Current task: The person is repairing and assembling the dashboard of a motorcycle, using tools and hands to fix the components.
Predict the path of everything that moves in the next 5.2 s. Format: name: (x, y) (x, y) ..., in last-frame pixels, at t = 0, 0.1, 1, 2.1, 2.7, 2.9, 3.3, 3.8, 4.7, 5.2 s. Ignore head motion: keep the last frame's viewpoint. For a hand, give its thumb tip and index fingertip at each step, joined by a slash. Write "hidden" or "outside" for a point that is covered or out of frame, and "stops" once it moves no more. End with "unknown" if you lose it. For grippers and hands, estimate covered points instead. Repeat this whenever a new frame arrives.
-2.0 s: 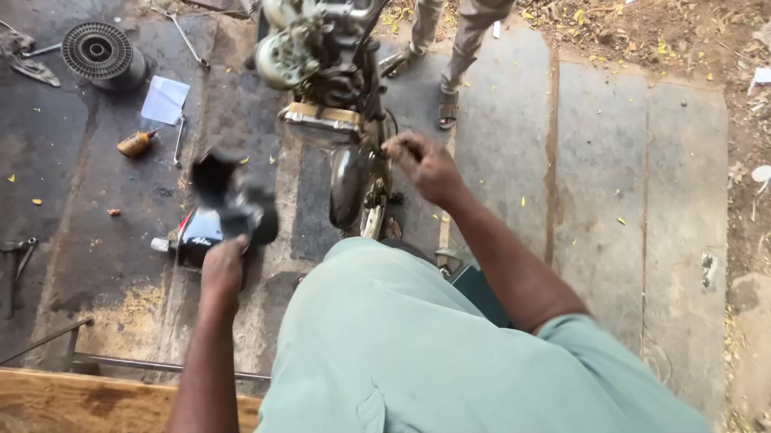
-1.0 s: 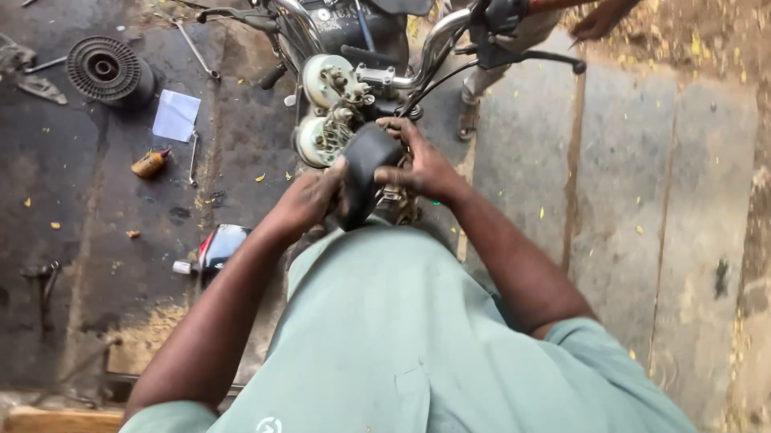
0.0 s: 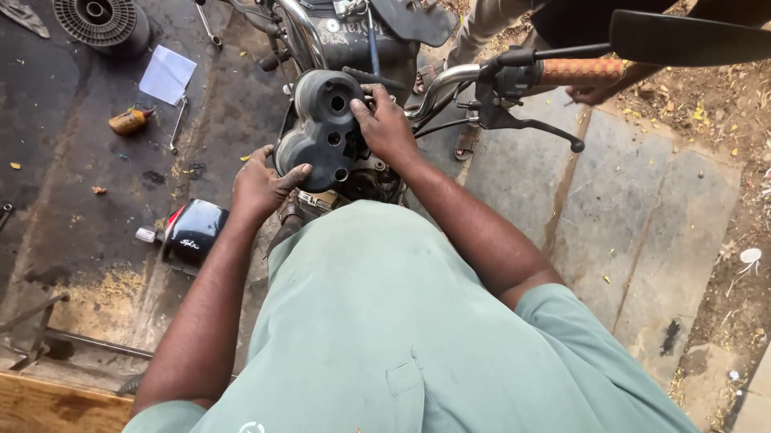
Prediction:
black plastic gauge cover: (323, 130) (323, 130) (329, 130) (320, 133) (313, 154) (314, 154) (333, 153) (336, 151) (320, 138) (310, 159)
white twin-dial gauge cluster: (293, 123) (293, 122) (305, 118) (319, 126) (307, 132) (296, 132) (282, 141) (272, 144) (260, 135) (263, 138)
green-handled screwdriver: hidden hidden hidden (435, 156) hidden hidden hidden hidden (396, 172) (396, 175)
left hand: (311, 170)/(267, 148) (312, 171)/(270, 148) (318, 180)/(269, 145) (276, 114)/(271, 112) (283, 167)/(286, 163) (284, 169)/(288, 163) (300, 164)/(299, 157) (303, 160)/(298, 159) (301, 132)/(292, 152) (303, 165)/(275, 158)
right hand: (353, 101)/(362, 89) (353, 101)/(361, 90) (365, 117)/(371, 92) (357, 118)/(375, 96) (326, 160)/(350, 113) (337, 151)/(344, 116) (351, 139)/(368, 111) (332, 163)/(368, 93) (312, 128)/(364, 88) (328, 156)/(343, 118)

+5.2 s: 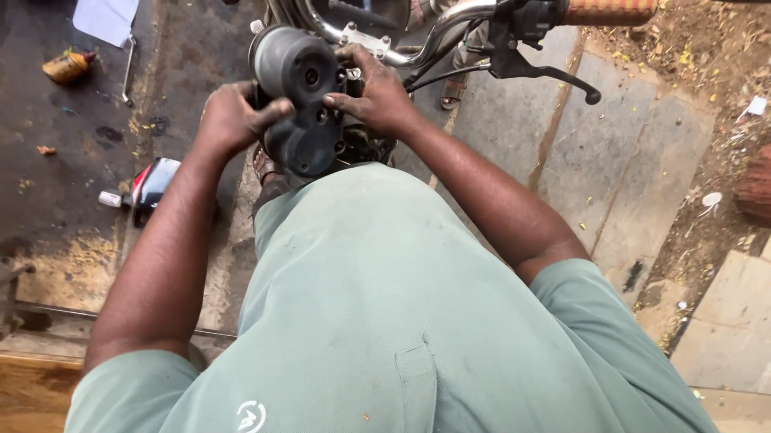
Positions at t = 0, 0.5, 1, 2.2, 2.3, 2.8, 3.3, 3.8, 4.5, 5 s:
black plastic gauge cover: (301, 102) (299, 108) (305, 112) (298, 111) (298, 110) (295, 103) (318, 74) (369, 120) (381, 102) (343, 93)
white twin-dial gauge cluster: (258, 75) (255, 78) (265, 74) (257, 69) (257, 68) (273, 52) (319, 25) (351, 79) (397, 60) (345, 48)
green-handled screwdriver: (398, 121) (396, 124) hidden (384, 135) (382, 135) (385, 141) hidden hidden hidden hidden
left hand: (293, 110)/(259, 101) (293, 131)/(258, 101) (305, 146)/(249, 90) (300, 131)/(245, 89) (300, 128)/(245, 90) (301, 100)/(263, 82) (329, 89)/(306, 13) (373, 156)/(382, 69) (353, 113)/(331, 44) (272, 88)/(283, 60)
right hand: (323, 99)/(338, 53) (318, 99)/(319, 46) (332, 125)/(323, 60) (325, 123)/(311, 48) (322, 121)/(312, 49) (305, 117)/(323, 52) (337, 110)/(381, 48) (378, 168)/(409, 94) (395, 169)/(434, 112) (373, 138)/(402, 45)

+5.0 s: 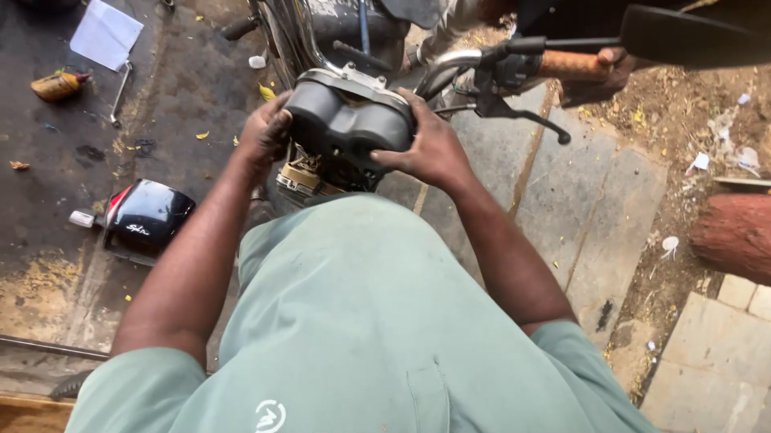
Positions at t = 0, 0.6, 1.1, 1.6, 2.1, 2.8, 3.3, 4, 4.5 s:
black plastic gauge cover: (349, 124) (349, 88) (359, 67) (360, 78) (372, 78) (366, 76) (354, 72) stops
left hand: (287, 113)/(296, 92) (269, 105)/(283, 123) (278, 93)/(293, 113) (278, 96)/(285, 127) (286, 99)/(292, 127) (310, 126)/(304, 133) (292, 103)/(297, 127) (287, 98)/(294, 117) (288, 97)/(287, 122)
right hand: (374, 165)/(404, 90) (340, 70)/(362, 30) (338, 48)/(367, 25) (351, 141)/(354, 131) (336, 138)/(341, 133) (342, 136)/(346, 129) (372, 109)/(379, 105) (350, 46)/(379, 44) (354, 39)/(382, 42)

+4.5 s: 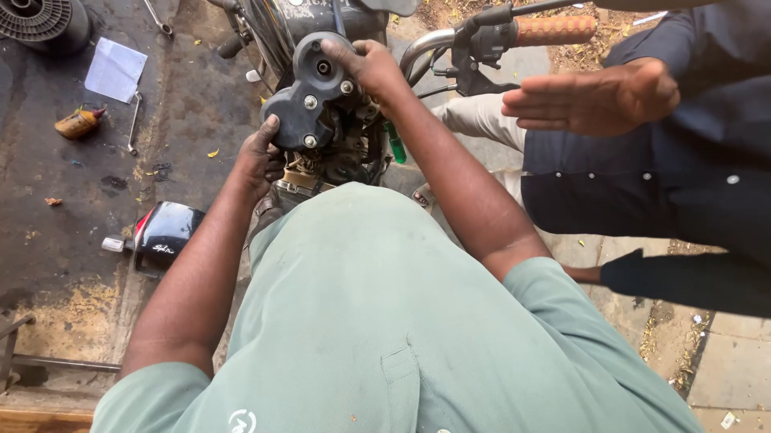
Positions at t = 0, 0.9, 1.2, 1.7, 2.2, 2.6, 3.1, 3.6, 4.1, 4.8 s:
black plastic gauge cover: (310, 93) (281, 107) (281, 107) (281, 107) (281, 107) (283, 105) (290, 99) (280, 109) (281, 106) (288, 105)
green-handled screwdriver: (395, 144) (406, 170) (447, 177) (391, 213) (300, 140) (418, 146) (422, 144) (351, 39) (350, 40) (347, 48)
bunch of small screws: hidden hidden (229, 168) (278, 145) (301, 161) hidden hidden hidden hidden hidden
left hand: (272, 116)/(277, 140) (235, 116)/(269, 130) (184, 115)/(245, 118) (184, 89)/(298, 65) (237, 92)/(332, 91) (273, 36)/(268, 41) (301, 53)/(284, 70) (320, 71)/(280, 85) (323, 75)/(276, 79) (329, 80)/(274, 78)
right hand: (325, 49)/(357, 45) (406, 85)/(398, 88) (510, 77)/(505, 88) (347, 155)/(340, 152) (308, 160)/(309, 141) (386, 128)/(387, 120) (394, 130)/(395, 122) (335, 67)/(336, 64) (331, 64)/(332, 57) (334, 62)/(335, 52)

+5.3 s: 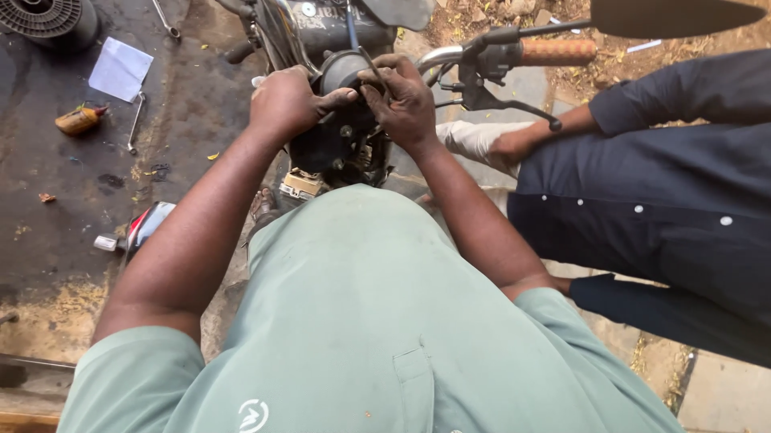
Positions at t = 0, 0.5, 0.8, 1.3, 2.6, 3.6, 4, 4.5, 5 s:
black plastic gauge cover: (335, 118) (343, 113) (345, 112) (350, 112) (352, 112) (358, 113) stops
green-handled screwdriver: (373, 70) (376, 73) (378, 70) (386, 69) (424, 102) (424, 102) (421, 100) (426, 100) (416, 107)
small screw: hidden hidden hidden (369, 83) (375, 80) (385, 82) (387, 82) (391, 82) (385, 83)
right hand: (362, 85)/(364, 76) (361, 87)/(366, 76) (362, 83)/(370, 77) (375, 90)/(393, 70) (430, 120)/(444, 111) (420, 105)/(439, 76) (417, 108)/(431, 80) (417, 105)/(442, 64) (401, 121)/(430, 76)

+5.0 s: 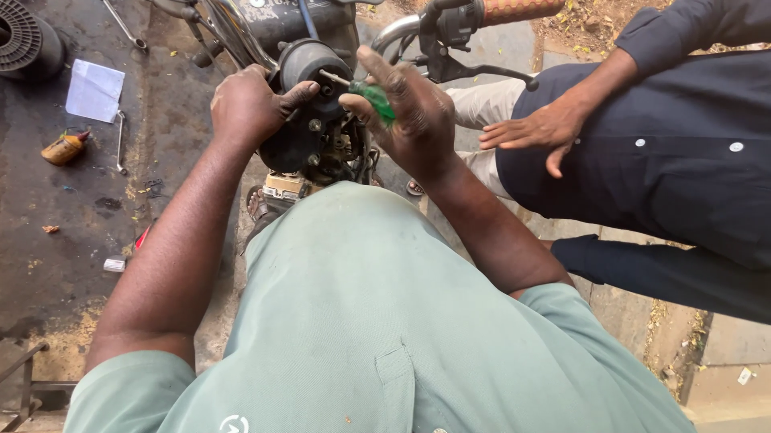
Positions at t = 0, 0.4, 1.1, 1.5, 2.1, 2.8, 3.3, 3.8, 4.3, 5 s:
black plastic gauge cover: (306, 109) (305, 111) (300, 116) (299, 117) (264, 113) (235, 124) (234, 127) (234, 129) (238, 119) (238, 119)
green-handled screwdriver: (361, 91) (365, 88) (358, 92) (357, 100) (311, 77) (297, 57) (282, 39) (272, 35) (281, 33) hidden
bunch of small screws: hidden hidden hidden hidden hidden hidden hidden hidden (246, 190) (229, 178)
left hand: (318, 92)/(267, 92) (320, 96)/(267, 102) (321, 98)/(269, 100) (322, 99)/(270, 101) (276, 155)/(249, 140) (266, 136)/(272, 147) (270, 135)/(271, 156) (271, 136)/(274, 155) (175, 170)/(258, 139) (139, 160)/(224, 111)
right hand: (351, 109)/(366, 56) (355, 102)/(368, 58) (357, 109)/(370, 63) (357, 113)/(359, 81) (319, 90)/(318, 67) (290, 63)/(291, 49) (279, 40)/(262, 16) (260, 20)/(260, 9) (266, 32)/(254, 25) (241, 187)/(234, 177)

